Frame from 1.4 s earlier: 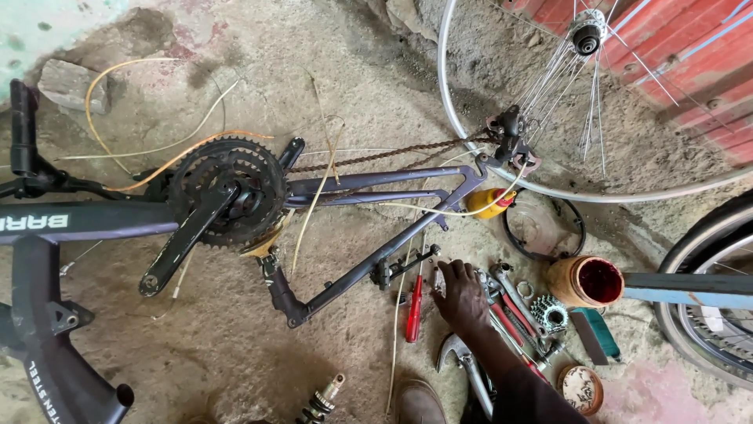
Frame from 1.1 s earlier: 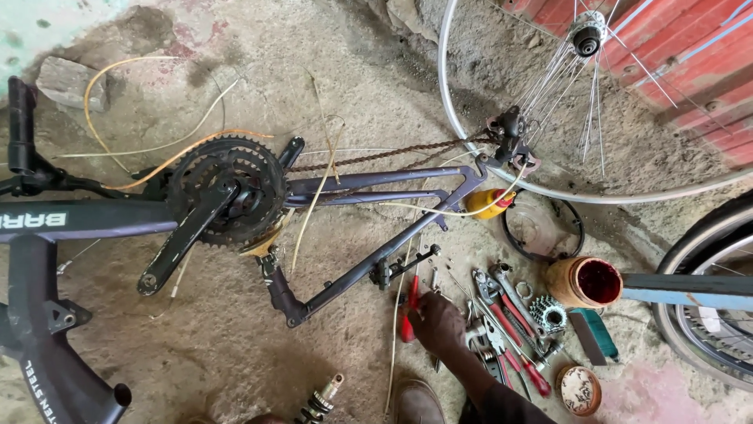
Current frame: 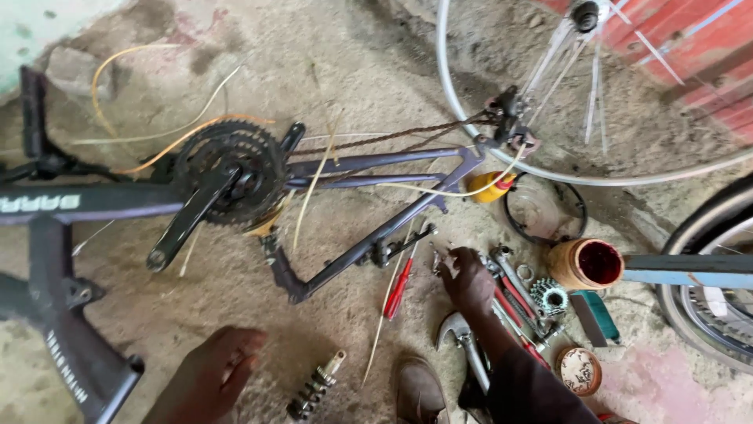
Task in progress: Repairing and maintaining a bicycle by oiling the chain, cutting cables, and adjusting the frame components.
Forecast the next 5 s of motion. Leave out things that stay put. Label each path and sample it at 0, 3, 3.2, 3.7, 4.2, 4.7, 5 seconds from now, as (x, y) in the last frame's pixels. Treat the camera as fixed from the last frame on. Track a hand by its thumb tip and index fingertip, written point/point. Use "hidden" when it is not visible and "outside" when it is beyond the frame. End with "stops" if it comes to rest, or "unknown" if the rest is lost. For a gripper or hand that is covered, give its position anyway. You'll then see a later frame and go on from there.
purple Barracuda bicycle frame: (162, 200) (162, 200) (162, 200) (149, 209) (155, 205) (152, 212) (146, 209)
left hand: (247, 364)/(256, 343) (114, 309)/(100, 292) (52, 369)/(3, 372) outside unknown
right hand: (442, 266)/(453, 254) (352, 320)/(333, 311) (341, 282)/(338, 286) (323, 286)/(325, 260) (320, 275)/(344, 264) (317, 285)/(338, 272) (319, 282)/(336, 270)

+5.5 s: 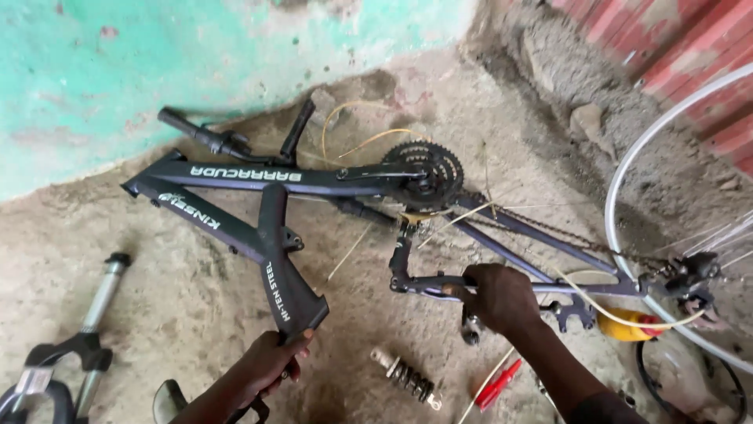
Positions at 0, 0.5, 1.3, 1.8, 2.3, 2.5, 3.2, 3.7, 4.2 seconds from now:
purple Barracuda bicycle frame: (367, 183) (360, 192) (358, 193) (355, 189) (355, 220) (358, 218) (355, 213) (353, 208) (345, 207)
black handlebar with brake levers: (282, 161) (282, 161) (282, 161) (282, 161) (266, 145) (259, 152) (243, 168) (245, 158) (245, 158)
left hand: (306, 331)/(303, 360) (332, 350)/(327, 372) (340, 361)/(341, 362) unknown
right hand: (449, 289)/(470, 292) (443, 280)/(468, 286) (406, 311)/(433, 278) (409, 269)/(419, 277) (406, 282)/(429, 296) (407, 269)/(431, 287) (407, 261)/(431, 284) (404, 267)/(418, 288) (412, 278)/(412, 297)

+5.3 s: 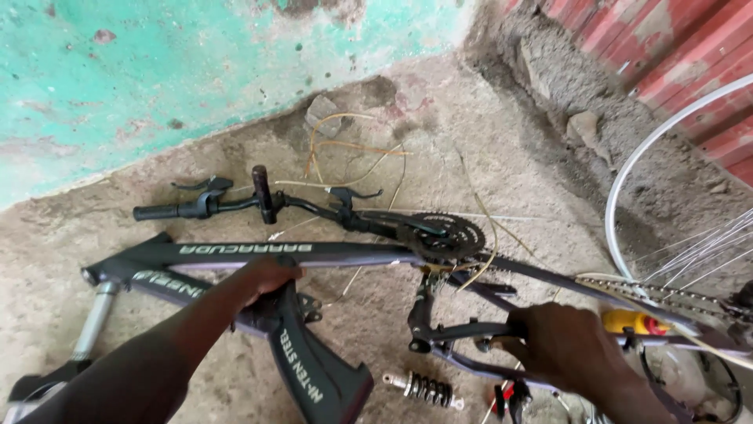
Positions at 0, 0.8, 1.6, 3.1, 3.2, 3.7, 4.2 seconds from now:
purple Barracuda bicycle frame: (379, 254) (395, 222) (398, 238) (405, 243) (405, 244) (397, 246) (389, 249)
left hand: (302, 273)/(289, 283) (329, 267)/(309, 276) (332, 284)/(317, 289) (341, 325)/(320, 313) (341, 327)/(319, 316) (338, 371)/(318, 315) (282, 361)/(294, 326)
right hand: (505, 346)/(516, 339) (485, 346)/(504, 348) (470, 369)/(488, 366) (502, 360)/(517, 362) (517, 361)/(526, 356) (513, 359)/(528, 347) (510, 421)/(515, 406)

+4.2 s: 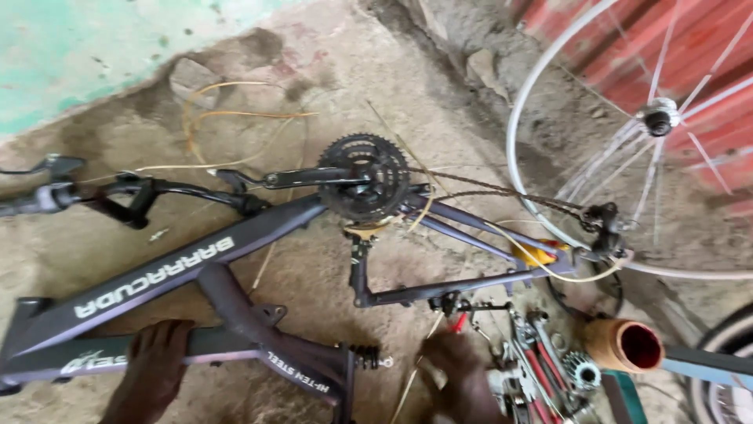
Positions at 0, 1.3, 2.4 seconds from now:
thin metal tool: hidden (492, 322) (495, 362)
left hand: (187, 359)/(192, 320) outside/(292, 411) (378, 409)/(387, 411)
right hand: (419, 362)/(422, 347) (490, 327)/(496, 329) (490, 340)/(488, 333)

